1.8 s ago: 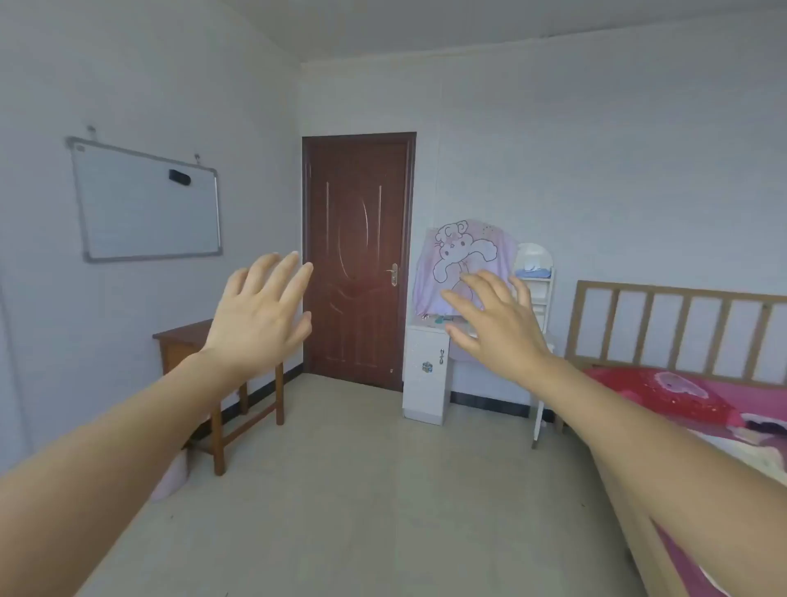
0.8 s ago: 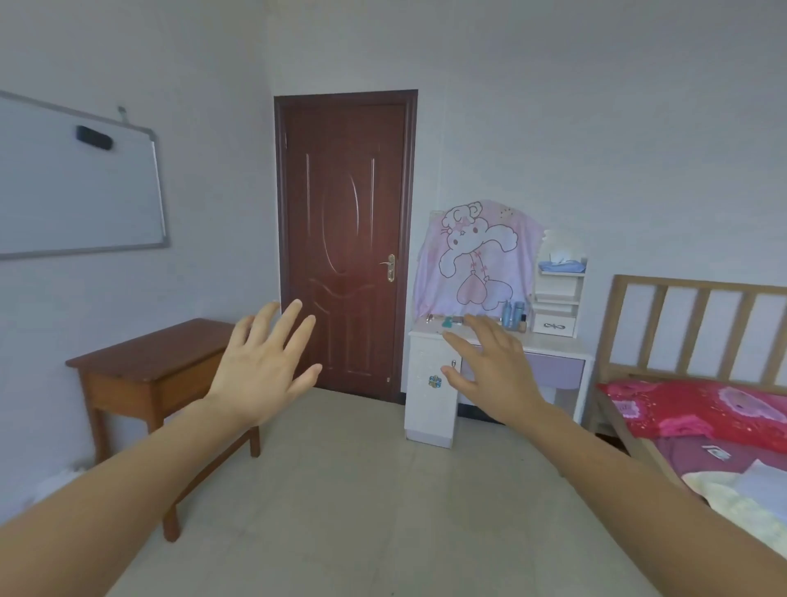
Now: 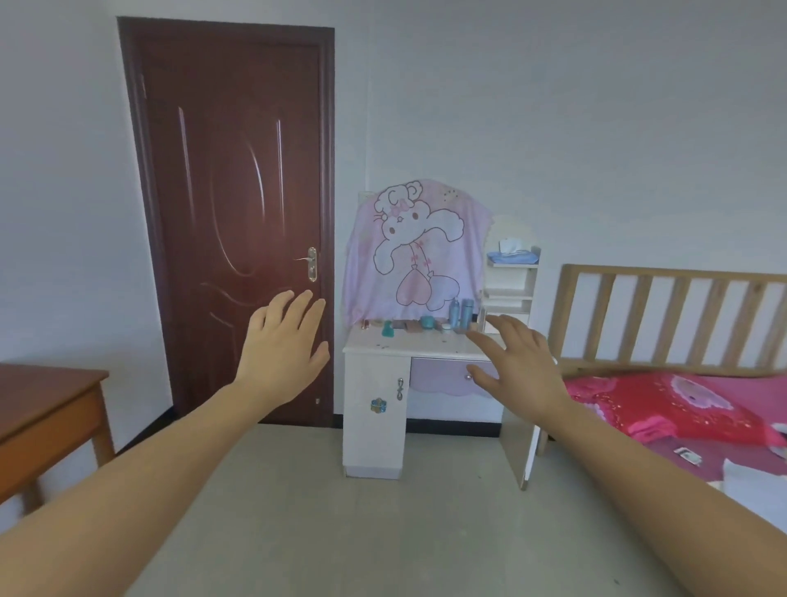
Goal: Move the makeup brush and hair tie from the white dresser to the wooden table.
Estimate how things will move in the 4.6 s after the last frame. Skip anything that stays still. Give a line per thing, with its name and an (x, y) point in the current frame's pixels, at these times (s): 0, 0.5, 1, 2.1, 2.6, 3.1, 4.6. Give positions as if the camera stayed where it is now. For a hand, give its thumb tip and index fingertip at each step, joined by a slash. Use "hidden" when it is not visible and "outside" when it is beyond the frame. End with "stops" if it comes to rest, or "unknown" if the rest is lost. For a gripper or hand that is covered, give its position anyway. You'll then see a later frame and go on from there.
left hand: (321, 344)/(308, 319) (367, 312)/(353, 304) (353, 288)/(345, 282) (350, 316)/(345, 314) (353, 325)/(350, 326) (366, 322)/(362, 321) (363, 331)/(359, 328)
right hand: (472, 363)/(474, 339) (442, 328)/(444, 308) (413, 295)/(414, 286) (380, 318)/(381, 317) (371, 326)/(373, 329) (376, 319)/(377, 321) (378, 321)/(378, 315)

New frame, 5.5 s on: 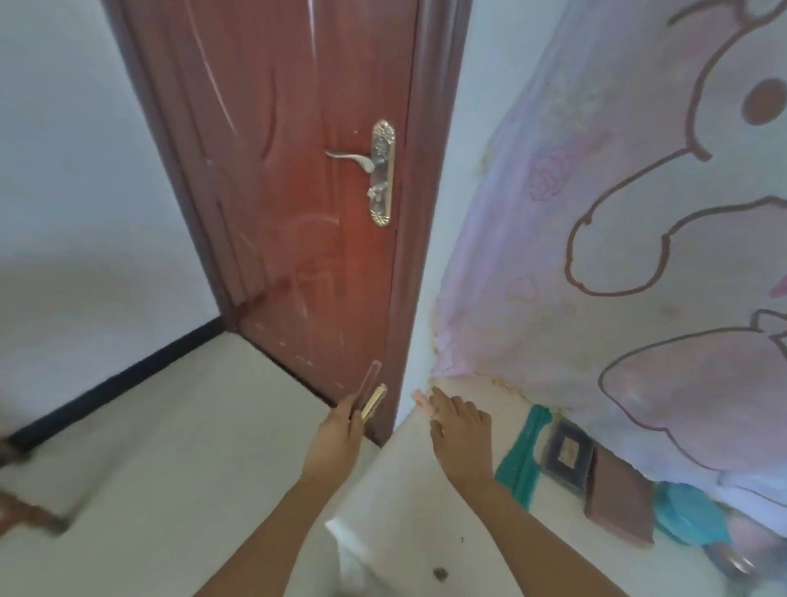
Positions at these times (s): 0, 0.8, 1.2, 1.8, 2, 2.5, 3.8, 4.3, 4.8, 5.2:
beige and brown makeup brushes: (366, 398) hidden hidden hidden hidden hidden outside outside outside outside
pink makeup tube: (423, 404) outside hidden hidden hidden hidden outside outside outside outside
right hand: (432, 438)/(432, 402) outside unknown

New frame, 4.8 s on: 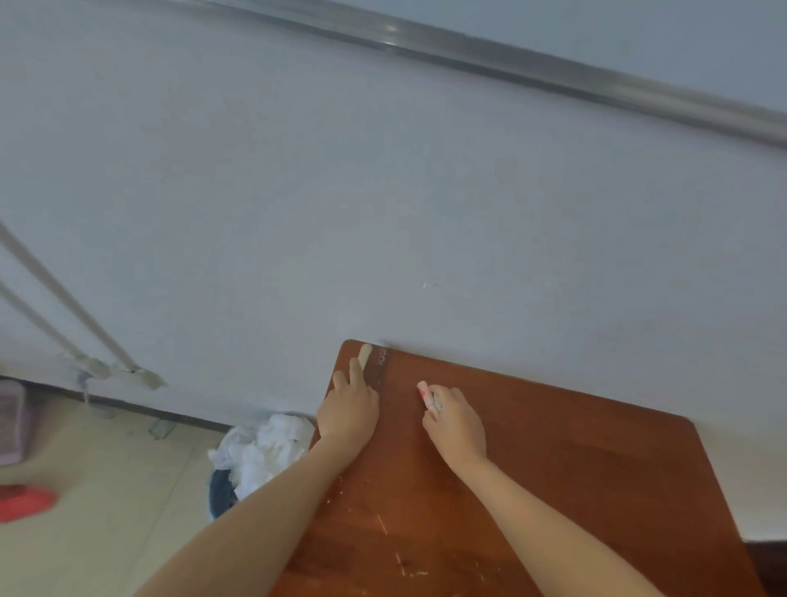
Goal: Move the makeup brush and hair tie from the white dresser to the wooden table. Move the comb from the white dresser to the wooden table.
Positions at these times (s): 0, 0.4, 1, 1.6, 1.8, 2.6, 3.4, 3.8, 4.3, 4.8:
beige and brown makeup brushes: (370, 372) (373, 381) (367, 387) (367, 387) (367, 387) (367, 387) (367, 387) hidden hidden hidden
pink makeup tube: (425, 395) (415, 374) (408, 384) (386, 378) (386, 378) (386, 378) (386, 378) hidden hidden hidden
pale scrunchie hair tie: (437, 402) (431, 393) (424, 378) (417, 352) (416, 361) (420, 376) (420, 376) hidden hidden hidden
left hand: (363, 384)/(347, 353) (357, 384)/(351, 356) (342, 396)/(350, 398) (339, 394)/(345, 383) (340, 393)/(346, 384) (400, 412)/(400, 386) outside unknown
right hand: (432, 408)/(427, 392) (418, 383)/(416, 371) (426, 378)/(423, 359) (421, 399)/(406, 371) (413, 396)/(407, 383) (458, 462)/(482, 406) outside unknown

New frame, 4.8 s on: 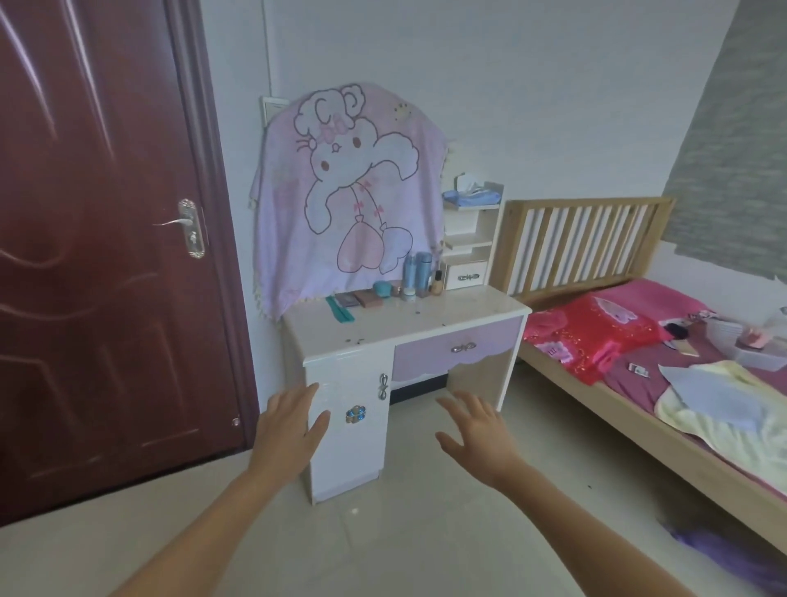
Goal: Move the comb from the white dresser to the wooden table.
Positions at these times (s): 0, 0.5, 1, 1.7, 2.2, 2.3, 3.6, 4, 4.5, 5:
teal wide-tooth comb: (337, 309) (337, 309) (337, 309) (337, 309) (337, 309) (337, 309) (312, 302) (303, 319) (330, 362) (452, 493)
teal tail comb: hidden hidden (343, 318) (343, 318) (343, 318) (338, 314) (330, 305) (307, 321) (309, 363) (342, 455)
left hand: (328, 410)/(315, 388) (324, 318)/(315, 305) (342, 310)/(333, 300) (327, 304)/(318, 311) (329, 331)/(324, 332) (326, 324)/(323, 333) (323, 312)/(312, 312) (322, 325)/(301, 324) (351, 368)/(334, 375) (463, 493)/(470, 525)
right hand: (436, 426)/(435, 387) (421, 322)/(422, 300) (413, 313)/(412, 299) (357, 307)/(356, 303) (343, 310)/(341, 304) (344, 310)/(340, 304) (342, 298)/(333, 292) (328, 310)/(313, 307) (337, 347)/(318, 348) (375, 429)/(342, 428)

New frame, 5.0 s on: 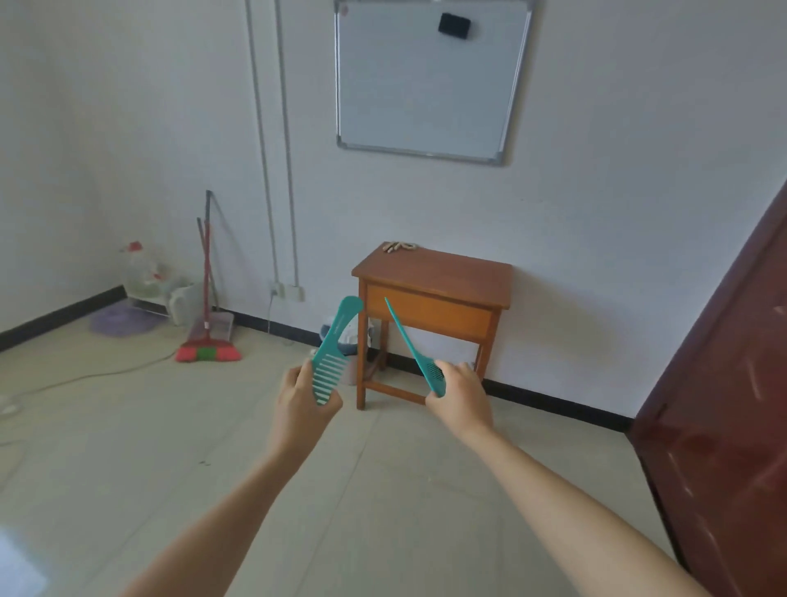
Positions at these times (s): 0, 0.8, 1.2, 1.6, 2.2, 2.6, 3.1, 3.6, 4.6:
teal wide-tooth comb: (333, 351) (352, 272) (354, 265) (346, 241) (391, 245) (408, 251) stops
teal tail comb: (419, 357) (411, 279) (397, 270) (382, 247) (428, 246) (435, 252) (438, 247) (424, 252) (415, 253)
left hand: (331, 392)/(316, 359) (353, 295)/(338, 275) (356, 281)/(343, 266) (346, 254)/(335, 242) (391, 251)/(381, 244) (408, 256)/(399, 250) (412, 255)/(405, 250) (402, 250)/(398, 248) (392, 256)/(390, 254)
right hand: (426, 387)/(434, 354) (416, 298)/(421, 277) (403, 283)/(404, 269) (386, 258)/(388, 246) (427, 253)/(431, 246) (437, 259)/(439, 253) (438, 252)/(442, 247) (423, 255)/(427, 252) (423, 253)/(429, 252)

